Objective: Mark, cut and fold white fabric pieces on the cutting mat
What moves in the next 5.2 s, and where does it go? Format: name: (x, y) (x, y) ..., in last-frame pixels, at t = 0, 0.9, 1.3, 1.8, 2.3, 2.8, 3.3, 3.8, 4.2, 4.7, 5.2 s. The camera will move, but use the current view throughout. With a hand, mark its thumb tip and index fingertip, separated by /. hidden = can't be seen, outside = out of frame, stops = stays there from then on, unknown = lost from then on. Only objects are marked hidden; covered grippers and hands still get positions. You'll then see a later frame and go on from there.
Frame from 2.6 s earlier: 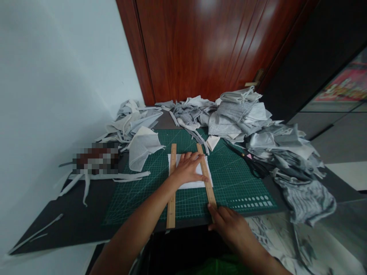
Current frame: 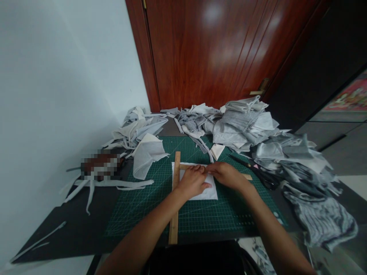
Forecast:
wooden ruler: (217, 172) (216, 174) (215, 172) (215, 172) (215, 172) (217, 174) (217, 174) (218, 174) (207, 172) (204, 172) (201, 170)
wooden ruler: (175, 195) (174, 196) (143, 182) (142, 183) (135, 187) stops
left hand: (210, 187)/(205, 176) (180, 194)/(183, 189) (157, 186)/(154, 188) (182, 169)/(180, 166) (162, 155)/(159, 148) (207, 189)/(198, 185) (205, 185)/(199, 185) (205, 185)/(200, 185) (204, 185)/(200, 185) (206, 184)/(201, 185) (207, 187)/(200, 185)
right hand: (210, 172)/(205, 173) (207, 173)/(205, 175) (208, 172)/(205, 175) (207, 172)/(205, 175) (207, 171)/(205, 174) (207, 173)/(205, 176) (209, 174)/(205, 172) (224, 175)/(222, 176) (216, 171)/(214, 172) (221, 170)/(219, 170) (215, 171)/(215, 170)

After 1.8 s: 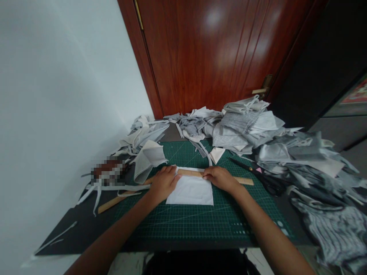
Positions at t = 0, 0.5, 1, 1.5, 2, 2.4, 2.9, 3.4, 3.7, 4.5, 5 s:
wooden ruler: (214, 176) (213, 176) (215, 178) (215, 178) (218, 178) (206, 176) (203, 176) (200, 174) stops
left hand: (179, 174)/(178, 170) (162, 161)/(159, 153) (204, 194)/(197, 190) (203, 190)/(198, 190) (202, 190)/(198, 189) (202, 190)/(198, 190) (203, 189)/(199, 189) (204, 192)/(199, 190) (205, 194)/(199, 188) (207, 199)/(200, 186) (207, 198)/(199, 187)
right hand: (206, 177)/(204, 179) (205, 176)/(204, 179) (206, 177)/(204, 180) (207, 179)/(204, 177) (223, 179)/(222, 181) (215, 175)/(213, 176) (220, 174)/(218, 175) (213, 176)/(214, 175) (217, 176)/(216, 173) stops

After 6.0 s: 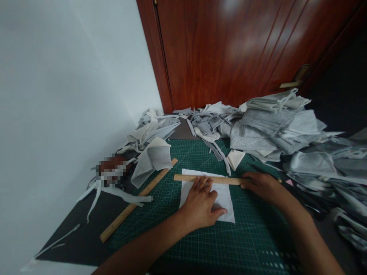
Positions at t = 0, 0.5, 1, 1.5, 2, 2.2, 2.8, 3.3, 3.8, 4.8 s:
left hand: (226, 214)/(215, 195) (226, 214)/(215, 196) (226, 213)/(214, 196) (225, 213)/(215, 196) (227, 213)/(215, 197) (228, 213)/(215, 196) (228, 215)/(214, 197) (232, 214)/(216, 182) (226, 193)/(216, 188) (221, 192)/(216, 184)
right hand: (243, 183)/(240, 182) (242, 183)/(240, 185) (241, 182)/(238, 185) (242, 184)/(238, 184) (246, 184)/(242, 181) (246, 183)/(243, 184) (246, 182)/(243, 184) (246, 184)/(243, 183) (251, 187)/(249, 178) (255, 184)/(254, 183)

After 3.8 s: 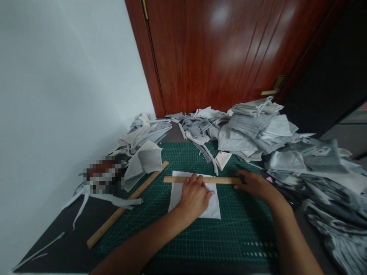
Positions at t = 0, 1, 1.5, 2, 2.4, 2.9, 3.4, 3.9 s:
pink tailor's chalk: hidden hidden hidden hidden hidden (243, 164) (238, 166) (210, 212)
right hand: (237, 186)/(235, 178) (241, 183)/(240, 182) (241, 183)/(240, 183) (240, 183)/(240, 183) (239, 183)/(239, 181) (239, 162)/(240, 163) (234, 164)/(236, 161) (208, 216)/(205, 219)

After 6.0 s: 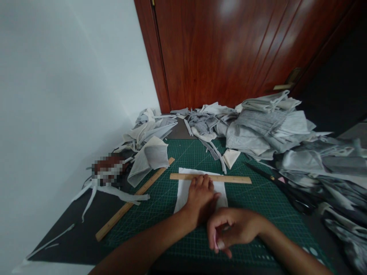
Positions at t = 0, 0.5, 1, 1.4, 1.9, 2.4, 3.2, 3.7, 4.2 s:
pink tailor's chalk: (216, 240) (192, 205) (175, 179) (181, 173) (179, 174) (191, 173) (209, 173) (225, 173) (212, 167)
left hand: (220, 193)/(212, 180) (223, 196)/(212, 181) (219, 189)/(209, 183) (230, 204)/(215, 183) (232, 207)/(213, 182) (233, 208)/(211, 181) (233, 206)/(212, 180) (233, 205)/(212, 180) (234, 209)/(213, 183)

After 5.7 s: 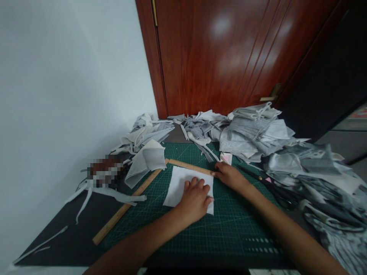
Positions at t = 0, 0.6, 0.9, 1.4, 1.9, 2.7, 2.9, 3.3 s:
wooden ruler: (202, 170) (214, 161) stops
white fabric square: (190, 190) (191, 191) (188, 192) (187, 193) (195, 215) (202, 225) (202, 229) (201, 229)
black tailor's scissors: (268, 184) (265, 189) (272, 208) (276, 238) outside outside outside outside
left hand: (213, 199)/(208, 194) (207, 201)/(205, 178) (208, 204)/(200, 177) (211, 208)/(206, 178) (224, 238)/(217, 195) (229, 254)/(225, 215) (233, 264)/(226, 218) outside/(226, 225)
right hand: (214, 172)/(215, 171) (268, 186)/(271, 181) (271, 215)/(274, 207) (289, 274)/(280, 245) outside/(287, 267) unknown

